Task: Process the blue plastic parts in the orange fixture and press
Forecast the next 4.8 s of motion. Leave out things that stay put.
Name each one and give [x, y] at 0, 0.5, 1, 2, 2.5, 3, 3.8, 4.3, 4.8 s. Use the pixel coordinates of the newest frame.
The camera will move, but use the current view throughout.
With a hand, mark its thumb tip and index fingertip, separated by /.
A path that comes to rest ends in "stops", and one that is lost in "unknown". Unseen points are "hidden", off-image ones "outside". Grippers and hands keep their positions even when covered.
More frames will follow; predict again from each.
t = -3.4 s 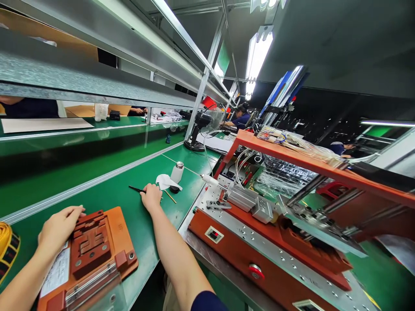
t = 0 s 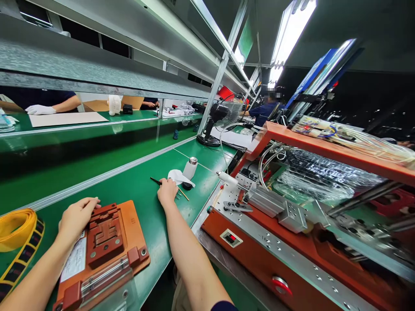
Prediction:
white wiping cloth: [177, 177] [177, 177] [177, 177] [172, 177] [192, 168] [193, 159] [192, 161] [192, 162] [186, 157]
clear hinged fixture lid: [112, 298] [112, 298] [112, 298] [112, 298] [112, 298] [112, 298] [112, 298] [112, 298] outside
left hand: [95, 198]/[100, 204] [95, 198]/[100, 203] [97, 199]/[101, 203] [97, 199]/[101, 204] [99, 199]/[102, 203] [98, 199]/[102, 203] [98, 199]/[102, 204] [87, 200]/[92, 197] outside
right hand: [163, 186]/[160, 182] [165, 186]/[162, 181] [162, 185]/[161, 182] [173, 177]/[177, 176] [199, 156]/[199, 156] [195, 158]/[193, 159] [195, 157]/[193, 158] [195, 161]/[193, 160] [185, 152]/[184, 152]

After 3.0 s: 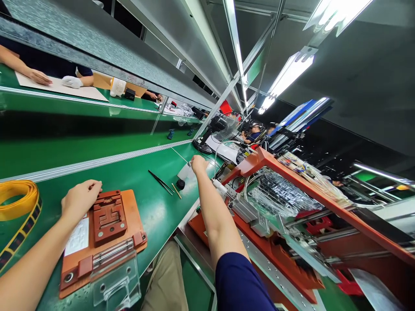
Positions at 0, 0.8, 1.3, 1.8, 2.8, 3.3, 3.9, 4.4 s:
white wiping cloth: [193, 162] [192, 164] [191, 165] [190, 160] [165, 214] [138, 220] [108, 215] [121, 222]
clear hinged fixture lid: [117, 282] [117, 282] [117, 282] [116, 289] [123, 247] [115, 221] [105, 226] [111, 224]
left hand: [99, 183]/[101, 187] [100, 183]/[102, 188] [92, 182]/[95, 180] outside [107, 267]/[114, 247] [97, 220]/[103, 212] [103, 225]/[102, 211] [102, 227]/[102, 210]
right hand: [194, 161]/[192, 162] [195, 161]/[193, 161] [194, 164]/[192, 163] [190, 156]/[189, 155] [170, 199]/[171, 197] [141, 212]/[139, 208] [109, 216]/[104, 213] [123, 210]/[121, 209]

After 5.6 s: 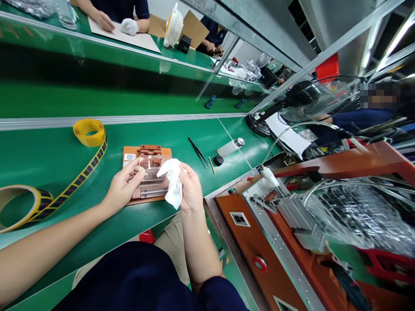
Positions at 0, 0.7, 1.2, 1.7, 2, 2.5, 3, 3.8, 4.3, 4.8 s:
white wiping cloth: hidden [152, 169] [157, 170] [170, 179] [162, 173] [158, 179] [155, 165] [154, 167] [167, 178] [182, 186]

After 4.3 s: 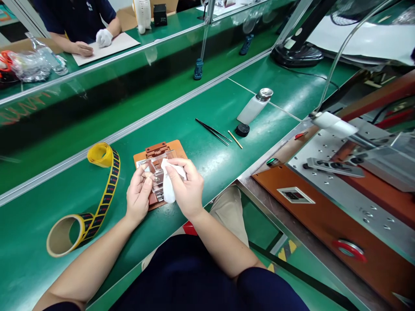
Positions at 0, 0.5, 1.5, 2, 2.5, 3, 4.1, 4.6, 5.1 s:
white wiping cloth: [171, 180] [192, 183] [167, 183] [182, 187] [165, 184] [164, 197] [177, 179] [182, 172] [169, 176]
left hand: [150, 180]/[148, 164] [150, 181]/[149, 164] [152, 185]/[146, 165] [152, 188]/[145, 167] [153, 187]/[143, 166] [153, 185]/[143, 166] stops
right hand: [168, 166]/[168, 164] [194, 168]/[193, 164] [168, 176]/[163, 174] [188, 180]/[183, 175] [171, 178]/[163, 172] [172, 192]/[162, 188] [185, 174]/[171, 175] [186, 166]/[179, 163] [169, 171]/[166, 172]

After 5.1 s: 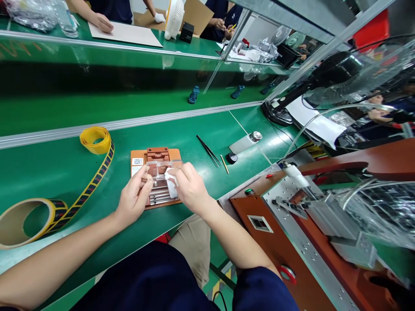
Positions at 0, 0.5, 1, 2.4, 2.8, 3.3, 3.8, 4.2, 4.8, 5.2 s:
white wiping cloth: [171, 181] [188, 191] [193, 188] [194, 192] stops
clear hinged fixture lid: [161, 176] [165, 179] [165, 184] [170, 217] [172, 224] [171, 225] [168, 224] [167, 224] [168, 222] [172, 228]
left hand: [150, 183]/[149, 165] [149, 188]/[147, 166] [149, 193]/[148, 171] [152, 218]/[156, 216] [153, 222]/[158, 227] [150, 230]/[160, 230] [150, 233]/[159, 235] [149, 234]/[160, 235] [150, 231]/[161, 233] [152, 228]/[163, 227]
right hand: [173, 178]/[168, 177] [195, 186]/[189, 185] [201, 179]/[195, 176] [206, 182]/[199, 178] [206, 181]/[199, 178] [207, 181]/[200, 179] stops

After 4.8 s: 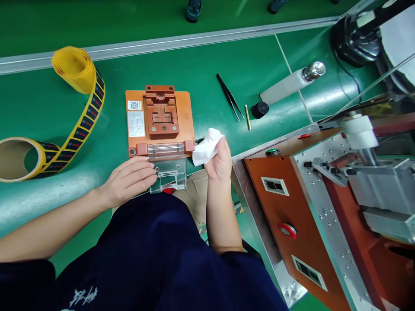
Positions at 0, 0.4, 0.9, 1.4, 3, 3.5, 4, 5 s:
white wiping cloth: [207, 147] [205, 146] [203, 149] [203, 149] [261, 75] stops
clear hinged fixture lid: [168, 174] [171, 179] [165, 124] [164, 125] [163, 130] [161, 128] [159, 125] [159, 133]
blue plastic part: [194, 9] [194, 9] [194, 9] [194, 9] [194, 9] outside outside [198, 90]
left hand: [149, 181]/[160, 183] [149, 177]/[160, 177] [152, 121]/[148, 109] [151, 121]/[148, 110] [153, 152]/[151, 127] unknown
right hand: [222, 134]/[214, 134] [221, 132]/[213, 132] [224, 136]/[215, 133] [224, 135]/[214, 133] [225, 44]/[233, 23] outside outside [191, 103]/[199, 71]

